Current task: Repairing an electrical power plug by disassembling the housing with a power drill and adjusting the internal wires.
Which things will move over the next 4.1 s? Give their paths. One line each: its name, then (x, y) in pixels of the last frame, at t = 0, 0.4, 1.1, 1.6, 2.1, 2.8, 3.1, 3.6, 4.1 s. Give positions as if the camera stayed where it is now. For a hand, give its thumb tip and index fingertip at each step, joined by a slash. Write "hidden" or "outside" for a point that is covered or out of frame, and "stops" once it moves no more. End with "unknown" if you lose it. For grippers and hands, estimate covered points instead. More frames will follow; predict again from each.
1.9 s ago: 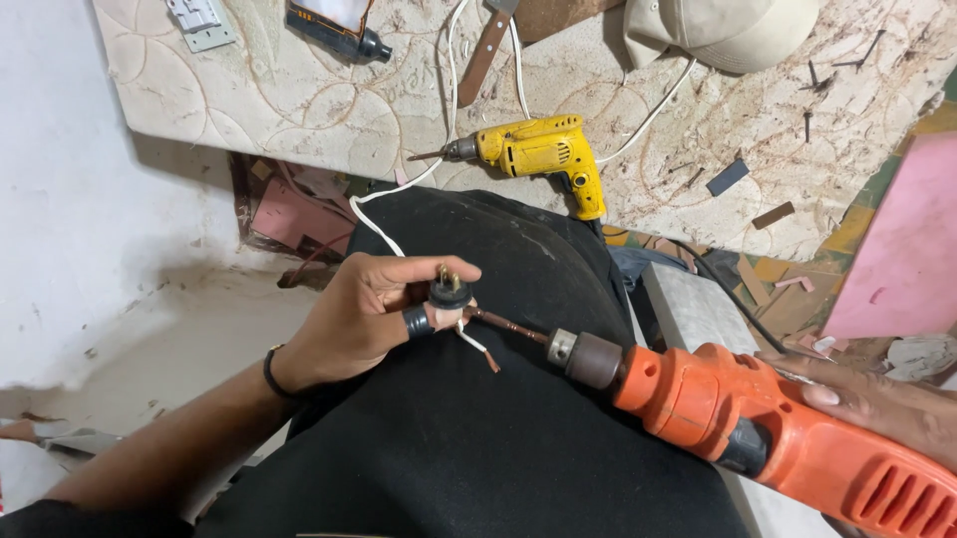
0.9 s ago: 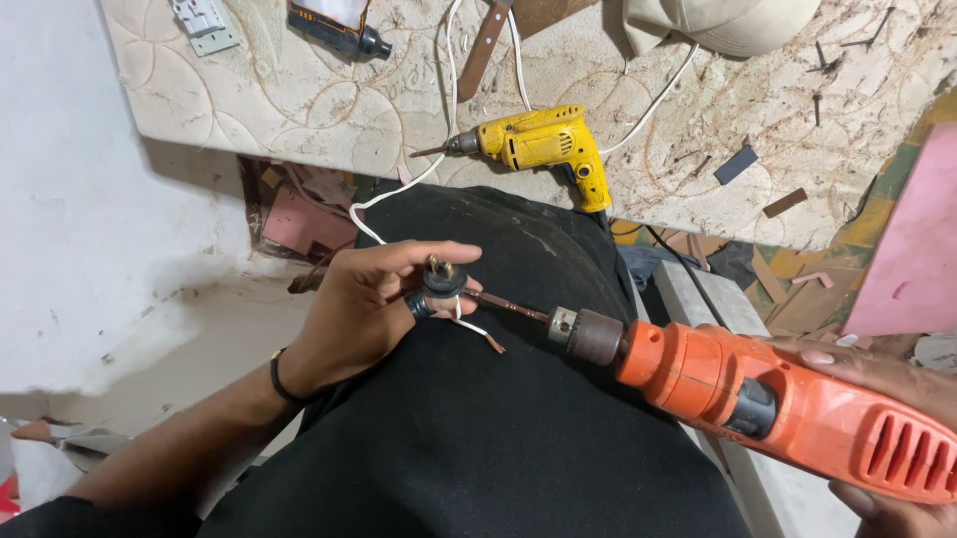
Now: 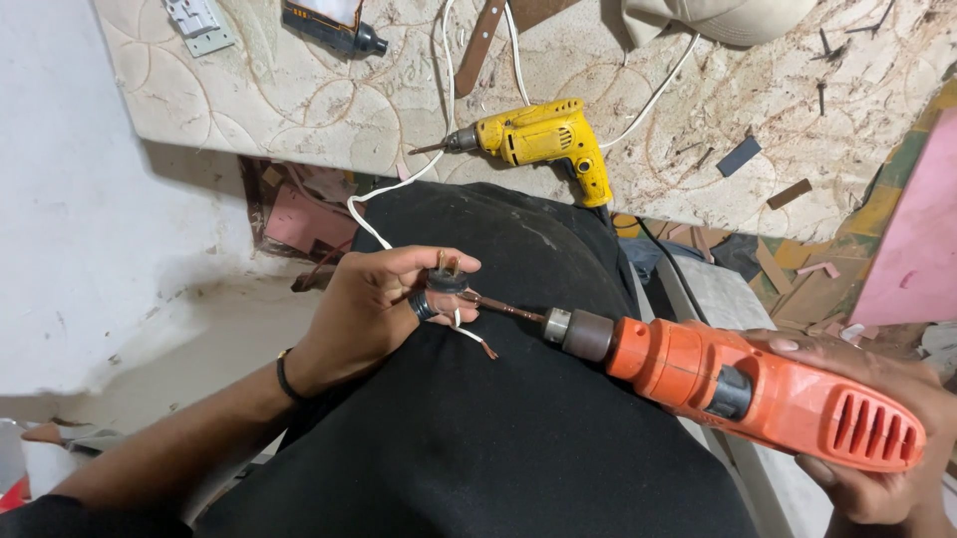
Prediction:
orange power drill: (740, 386) (732, 387) (683, 339) (633, 330) (612, 335) (579, 321) (576, 311) (811, 192) (736, 150)
black plug with white cord: (447, 278) (445, 276) (401, 104) outside outside outside outside (338, 15) (618, 251)
left hand: (453, 305)/(471, 267) (446, 305)/(469, 266) (344, 54)/(436, 67) outside outside unknown
right hand: (801, 464)/(790, 348) (779, 455)/(778, 349) (675, 396)/(748, 308) (607, 389)/(718, 311) (609, 416)/(688, 344) (568, 389)/(671, 327) (568, 396)/(655, 330) (831, 220)/(840, 191) (807, 138)/(839, 148)

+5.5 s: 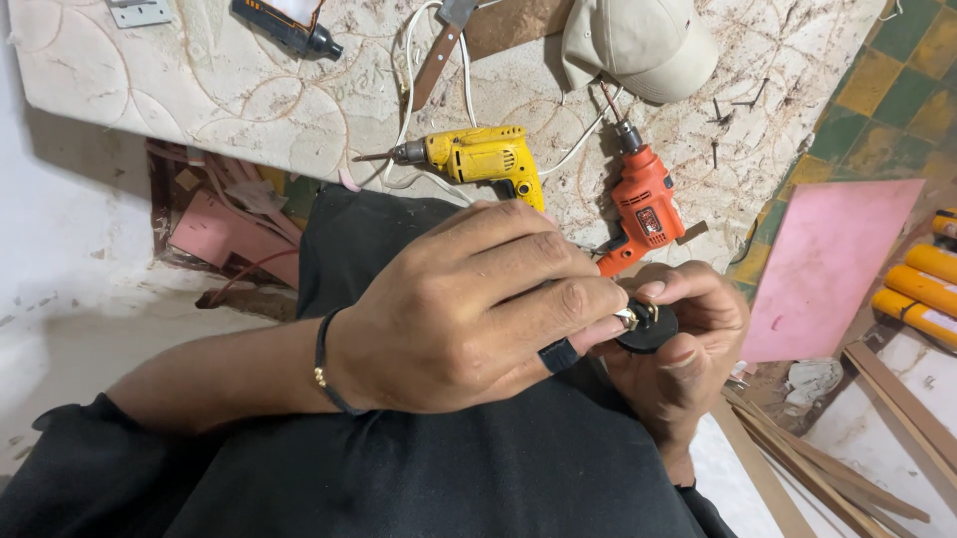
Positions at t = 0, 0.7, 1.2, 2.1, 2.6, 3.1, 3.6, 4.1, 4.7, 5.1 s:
black plug with white cord: (646, 324) (655, 303) (539, 319) (639, 325) (627, 313) (614, 314) (563, 337) (490, 277) (536, 330) (572, 307)
left hand: (605, 312)/(618, 297) (587, 322)/(619, 323) (547, 284)/(568, 284) (577, 301)/(626, 274) (600, 292)/(623, 278) (609, 281)/(600, 288) (576, 248)/(579, 281) (567, 309)/(555, 301) (535, 250)/(548, 281) (554, 279)/(557, 277)
right hand: (688, 352)/(655, 298) (663, 334)/(680, 271) (566, 343)/(600, 259) (637, 296)/(645, 262) (620, 295)/(642, 277) (615, 307)/(631, 291) (605, 255)/(595, 256) (603, 272)/(595, 299) (570, 259)/(582, 273) (578, 273)/(583, 269)

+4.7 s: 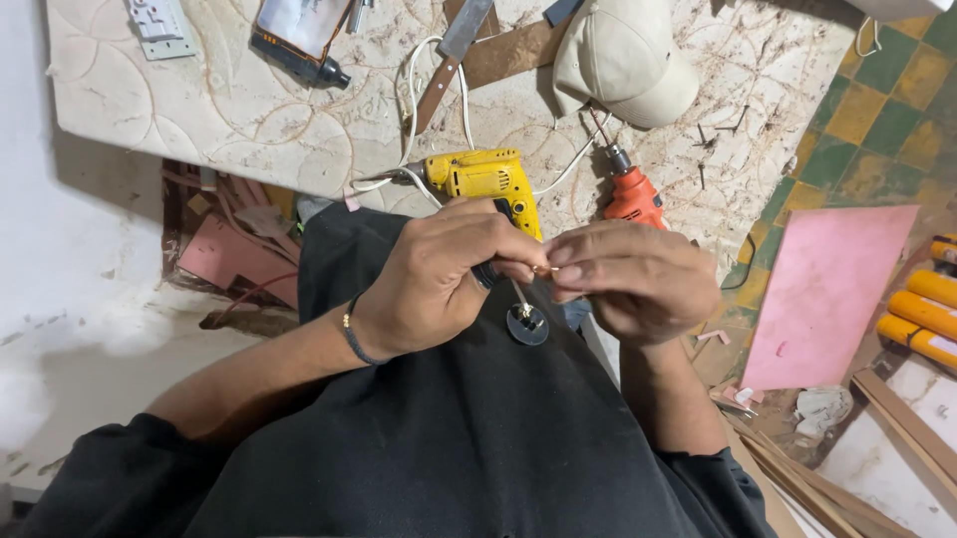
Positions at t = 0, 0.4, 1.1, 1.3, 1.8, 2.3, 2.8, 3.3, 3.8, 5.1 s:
black plug with white cord: (528, 323) (561, 299) (560, 311) (557, 316) (561, 278) (544, 276) (553, 295) (534, 260) (516, 255) (538, 147)
left hand: (525, 244)/(538, 275) (543, 270)/(546, 270) (542, 267)/(540, 258) (543, 276)/(547, 266) (549, 248)/(550, 236) (544, 245)/(544, 232) (540, 256)/(549, 247) (490, 236)/(527, 227) (492, 235)/(518, 224) (523, 203)/(534, 211)
right hand: (559, 259)/(570, 272) (566, 270)/(571, 268) (556, 292)/(599, 264) (551, 288)/(566, 281) (609, 249)/(617, 248) (581, 231)/(569, 243) (557, 248)/(565, 252) (604, 245)/(581, 257) (568, 236)/(559, 238) (567, 207)/(566, 216)

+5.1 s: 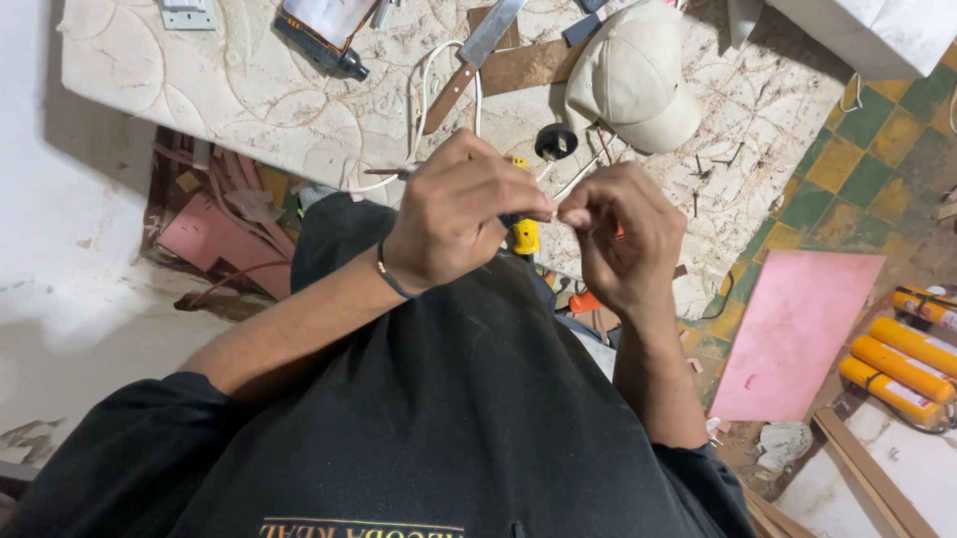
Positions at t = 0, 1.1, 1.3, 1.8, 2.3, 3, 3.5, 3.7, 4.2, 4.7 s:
black plug with white cord: (556, 143) (538, 202) (538, 200) (516, 162) (519, 194) (524, 205) (533, 225) (531, 219) (520, 235) (426, 191)
left hand: (538, 195)/(549, 203) (515, 227)/(510, 229) (517, 226)/(520, 224) (483, 192)/(502, 211) (507, 223)/(511, 227) (512, 224)/(515, 218) (523, 241)/(522, 243) (519, 244)/(524, 252) (519, 244)/(517, 247) (427, 200)/(437, 197)
right hand: (579, 203)/(574, 214) (546, 217)/(542, 227) (552, 214)/(540, 235) (546, 208)/(562, 198) (523, 235)/(524, 246) (532, 235)/(539, 225) (568, 224)/(557, 251) (537, 249)/(550, 230) (534, 240)/(540, 243) (515, 218)/(546, 195)

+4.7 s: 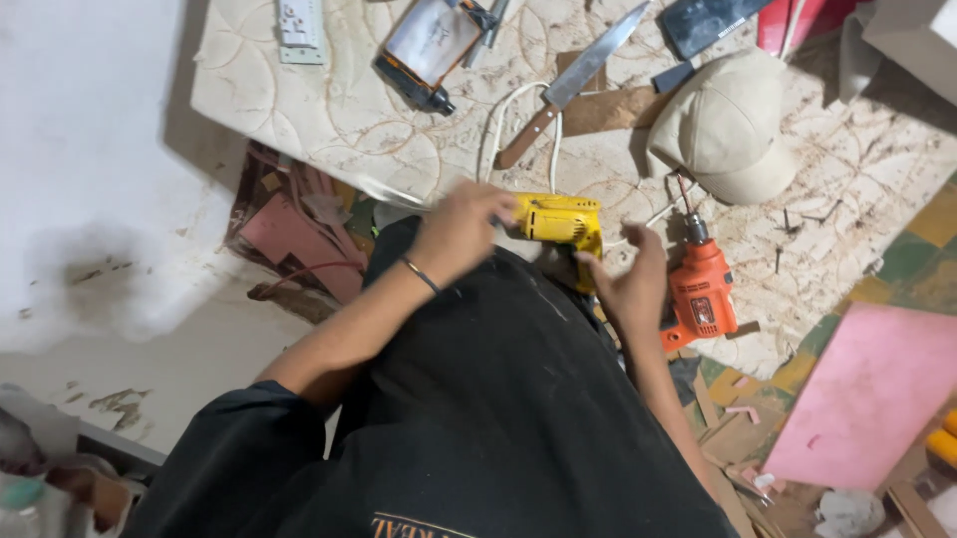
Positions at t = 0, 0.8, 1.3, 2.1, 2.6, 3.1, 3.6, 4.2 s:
black plug with white cord: (504, 220) (488, 155) (489, 166) (594, 251) (575, 298) (577, 278) hidden hidden
small brass screw: hidden hidden hidden hidden (613, 345) (632, 315) (628, 289) (625, 285)
left hand: (503, 229)/(514, 227) (478, 150)/(496, 143) (511, 174)/(506, 166) (612, 329)/(608, 307) (614, 338)/(607, 320) (625, 312)/(619, 286) (620, 288)/(627, 276) (613, 281)/(628, 275)
right hand: (586, 255)/(621, 236) (573, 271)/(604, 235) (578, 246)/(591, 224) (610, 324)/(617, 321) (610, 345)/(624, 333) (644, 312)/(624, 306) (635, 286)/(611, 282) (632, 280)/(609, 278)

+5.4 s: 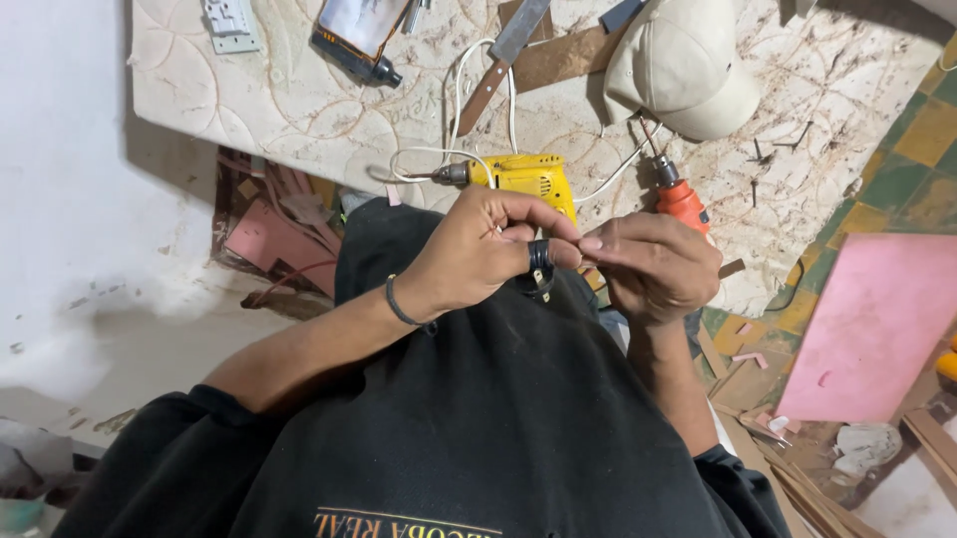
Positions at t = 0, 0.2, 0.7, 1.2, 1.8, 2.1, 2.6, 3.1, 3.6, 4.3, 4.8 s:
black plug with white cord: (540, 284) (542, 278) (526, 278) (558, 280) (635, 292) (583, 298) (514, 228) (564, 227) (584, 244) (593, 273) (581, 318)
small brass screw: (580, 250) (584, 244) (571, 223) (584, 188) (636, 241) (619, 288) (613, 276) (622, 269) (611, 287) (601, 312) (591, 283)
left hand: (579, 263)/(577, 241) (575, 267)/(576, 242) (552, 244)/(568, 217) (569, 248)/(581, 186) (587, 279)/(624, 194) (581, 237)/(584, 181) (577, 237)/(572, 227) (590, 267)/(592, 265) (590, 277)/(568, 283) (530, 290)/(564, 282) (542, 284)/(594, 282)
right hand: (584, 246)/(594, 248) (581, 248)/(594, 239) (578, 218)/(584, 218) (587, 186)/(594, 181) (636, 248)/(634, 231) (625, 282)/(622, 271) (614, 292)/(619, 270) (619, 273)/(625, 256) (611, 285)/(624, 271) (593, 295)/(617, 297) (594, 286)/(622, 301)

